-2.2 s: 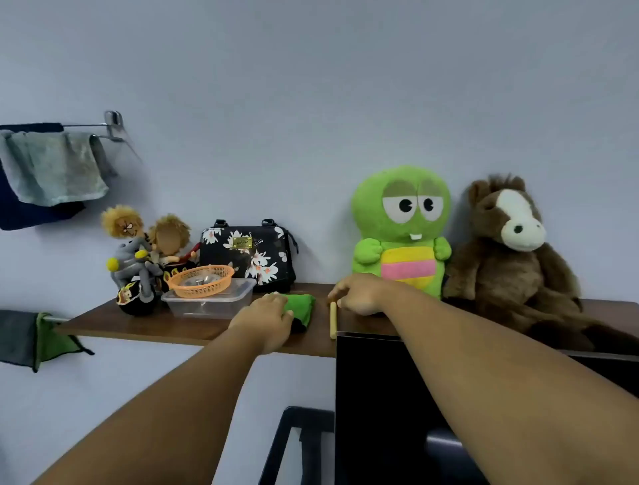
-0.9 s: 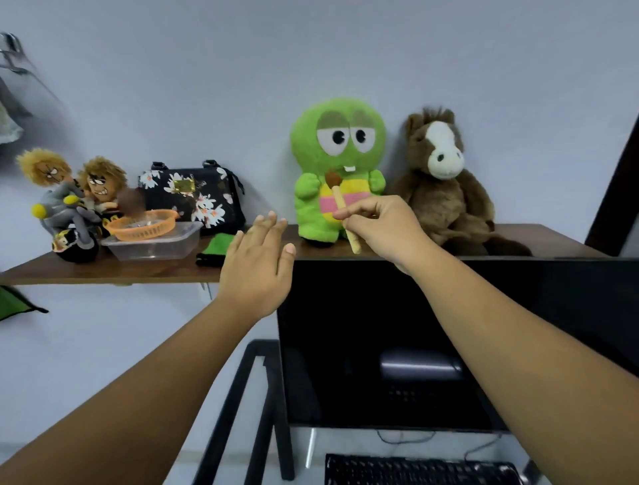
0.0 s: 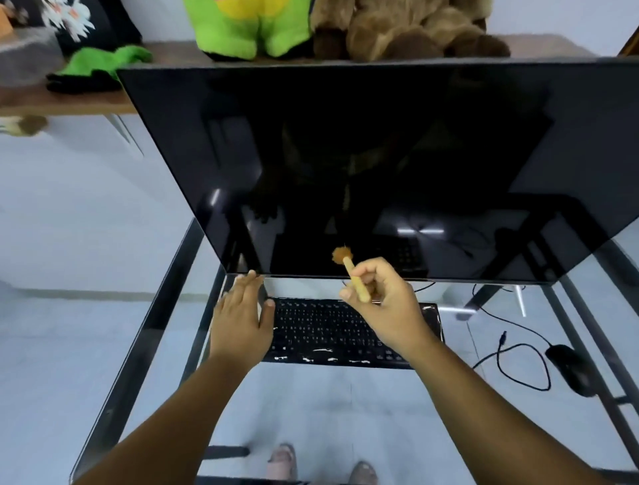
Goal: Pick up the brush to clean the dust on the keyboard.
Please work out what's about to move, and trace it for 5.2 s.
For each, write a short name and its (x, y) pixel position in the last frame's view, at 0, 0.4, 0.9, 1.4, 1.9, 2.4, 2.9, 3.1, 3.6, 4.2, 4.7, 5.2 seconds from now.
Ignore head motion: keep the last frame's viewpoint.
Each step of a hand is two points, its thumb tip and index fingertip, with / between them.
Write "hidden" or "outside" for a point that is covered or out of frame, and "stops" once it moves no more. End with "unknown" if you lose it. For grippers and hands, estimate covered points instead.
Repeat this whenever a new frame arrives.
small wooden-handled brush: (353, 275) (315, 298) (297, 306) (284, 311) (326, 306) (348, 316) (372, 307) (389, 315) (403, 322) (439, 326) (432, 331) (431, 323)
left hand: (268, 298)/(260, 277) (262, 321)/(246, 298) (273, 333)/(248, 307) (272, 334)/(250, 310) (280, 330)/(265, 301) (306, 346)/(298, 314) (319, 344)/(304, 314) (330, 344)/(316, 311) (360, 350)/(346, 313) (375, 348)/(357, 312) (378, 347)/(356, 314) (365, 345)/(342, 311)
right hand: (341, 292)/(351, 279) (319, 302)/(315, 299) (300, 310)/(295, 308) (288, 315)/(285, 308) (328, 311)/(325, 303) (351, 319)/(349, 310) (373, 314)/(370, 302) (390, 322)/(389, 311) (406, 328)/(403, 316) (440, 332)/(437, 323) (436, 338)/(432, 329) (431, 331)/(430, 320)

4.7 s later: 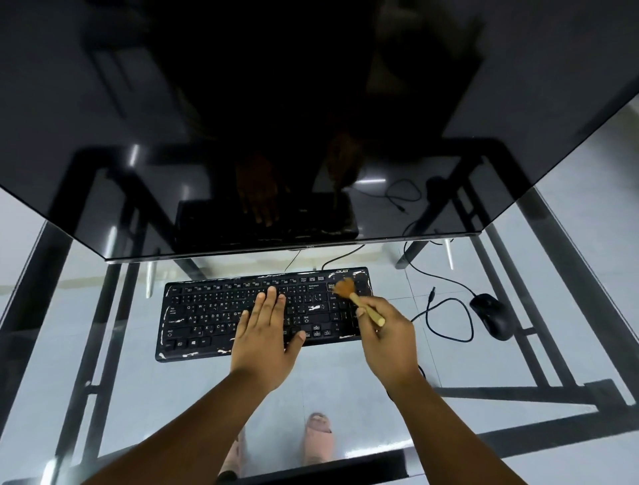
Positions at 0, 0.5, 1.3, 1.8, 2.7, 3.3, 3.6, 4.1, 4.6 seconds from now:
small wooden-handled brush: (359, 302) (358, 294) (182, 309) (207, 309) (197, 339) (227, 329) (229, 339) (235, 331) (294, 322)
left hand: (301, 329)/(278, 291) (285, 329)/(261, 291) (169, 359)/(127, 314) (171, 375)/(131, 322) (168, 377)/(132, 325) (165, 370)/(135, 324) (184, 371)/(172, 325) (194, 374)/(181, 329) (218, 371)/(203, 324)
right hand: (364, 310)/(359, 300) (357, 304)/(357, 290) (183, 307)/(184, 313) (209, 307)/(210, 317) (202, 337)/(194, 344) (227, 331)/(220, 331) (235, 339)/(223, 341) (237, 332)/(230, 329) (292, 326)/(288, 320)

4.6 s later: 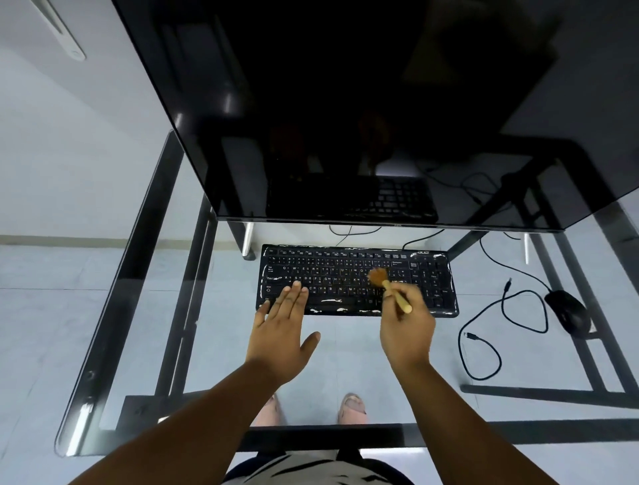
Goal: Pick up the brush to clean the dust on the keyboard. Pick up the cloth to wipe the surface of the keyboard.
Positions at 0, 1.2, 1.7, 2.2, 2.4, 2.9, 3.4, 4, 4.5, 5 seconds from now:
small wooden-handled brush: (391, 290) (423, 307) (463, 308) (459, 298) (478, 304) (490, 304) (412, 295) (325, 345) stops
left hand: (317, 326)/(302, 283) (349, 318)/(325, 279) (383, 318)/(363, 277) (397, 321)/(376, 280) (401, 321)/(378, 280) (395, 320)/(373, 280) (332, 319)/(315, 288) (267, 328)/(254, 298) (236, 268)/(223, 233) outside
right hand: (389, 294)/(386, 288) (422, 311)/(422, 311) (463, 311)/(461, 309) (460, 301)/(460, 298) (476, 309)/(477, 307) (483, 313)/(484, 306) (419, 319)/(416, 303) (343, 348)/(332, 343) (313, 276)/(311, 244) outside

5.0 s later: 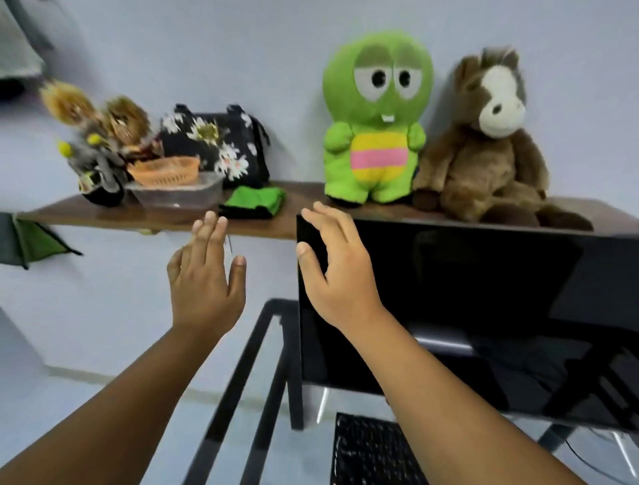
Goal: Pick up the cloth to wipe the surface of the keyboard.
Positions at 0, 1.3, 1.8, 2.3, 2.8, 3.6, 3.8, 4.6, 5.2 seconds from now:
green cloth: (254, 202) (241, 192) (286, 155) (415, 311) (419, 428) (385, 426) (406, 423) (365, 421) (359, 413)
left hand: (237, 257)/(222, 221) (196, 225)/(188, 202) (245, 225)/(235, 195) (346, 333)/(335, 297) (359, 440)/(348, 410) (357, 457)/(352, 428) (356, 455)/(353, 427) outside/(326, 432) outside/(321, 433)
right hand: (306, 242)/(308, 213) (250, 202)/(254, 194) (293, 181)/(292, 145) (422, 339)/(422, 301) (429, 454)/(419, 416) (390, 445)/(381, 415) (409, 437)/(404, 420) (374, 441)/(357, 409) (367, 436)/(350, 404)

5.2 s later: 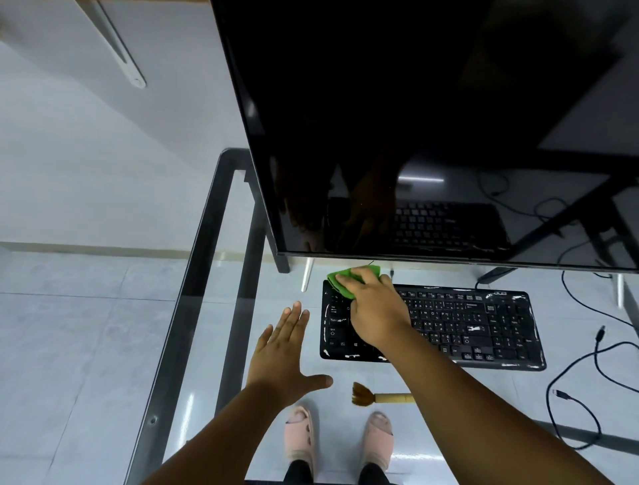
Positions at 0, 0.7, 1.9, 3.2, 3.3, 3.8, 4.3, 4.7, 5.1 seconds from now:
green cloth: (348, 280) (345, 314) (341, 320) (334, 339) (345, 345) (361, 345) (341, 321) (339, 319) (338, 288)
left hand: (334, 370)/(305, 303) (326, 373)/(296, 306) (321, 375)/(296, 307) (316, 376)/(296, 310) (314, 377)/(296, 310) (299, 350)/(296, 310) stops
right hand: (358, 301)/(337, 271) (368, 333)/(332, 320) (364, 343)/(325, 323) (360, 364)/(320, 352) (368, 366)/(331, 363) (382, 370)/(348, 363) (363, 344)/(327, 330) (365, 337)/(326, 327) (359, 315)/(325, 294)

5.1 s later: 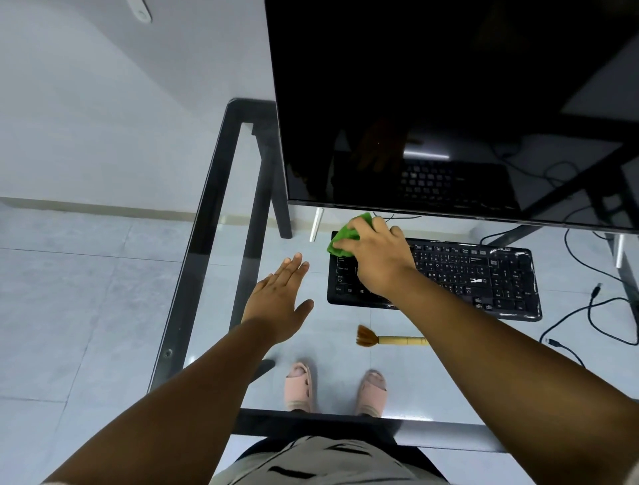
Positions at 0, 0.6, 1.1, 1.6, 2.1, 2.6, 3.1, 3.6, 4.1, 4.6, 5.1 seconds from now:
green cloth: (347, 236) (350, 250) (342, 239) (356, 232) (384, 253) (417, 290) (386, 292) (377, 292) (408, 295) (430, 299) (443, 301)
left hand: (312, 295)/(305, 257) (312, 295)/(305, 257) (312, 295)/(305, 258) (312, 295)/(305, 258) (313, 284)/(304, 251) (334, 293)/(335, 259) (323, 295)/(328, 264) (310, 302)/(317, 270) (345, 305)/(345, 268) (368, 307)/(352, 272) (385, 303)/(370, 270)
right hand: (367, 262)/(334, 242) (376, 270)/(339, 248) (362, 259)/(331, 234) (375, 249)/(355, 220) (406, 271)/(373, 251) (439, 304)/(404, 305) (413, 305)/(374, 311) (404, 308)/(368, 312) (437, 311)/(398, 312) (455, 319)/(418, 313) (467, 328)/(431, 305)

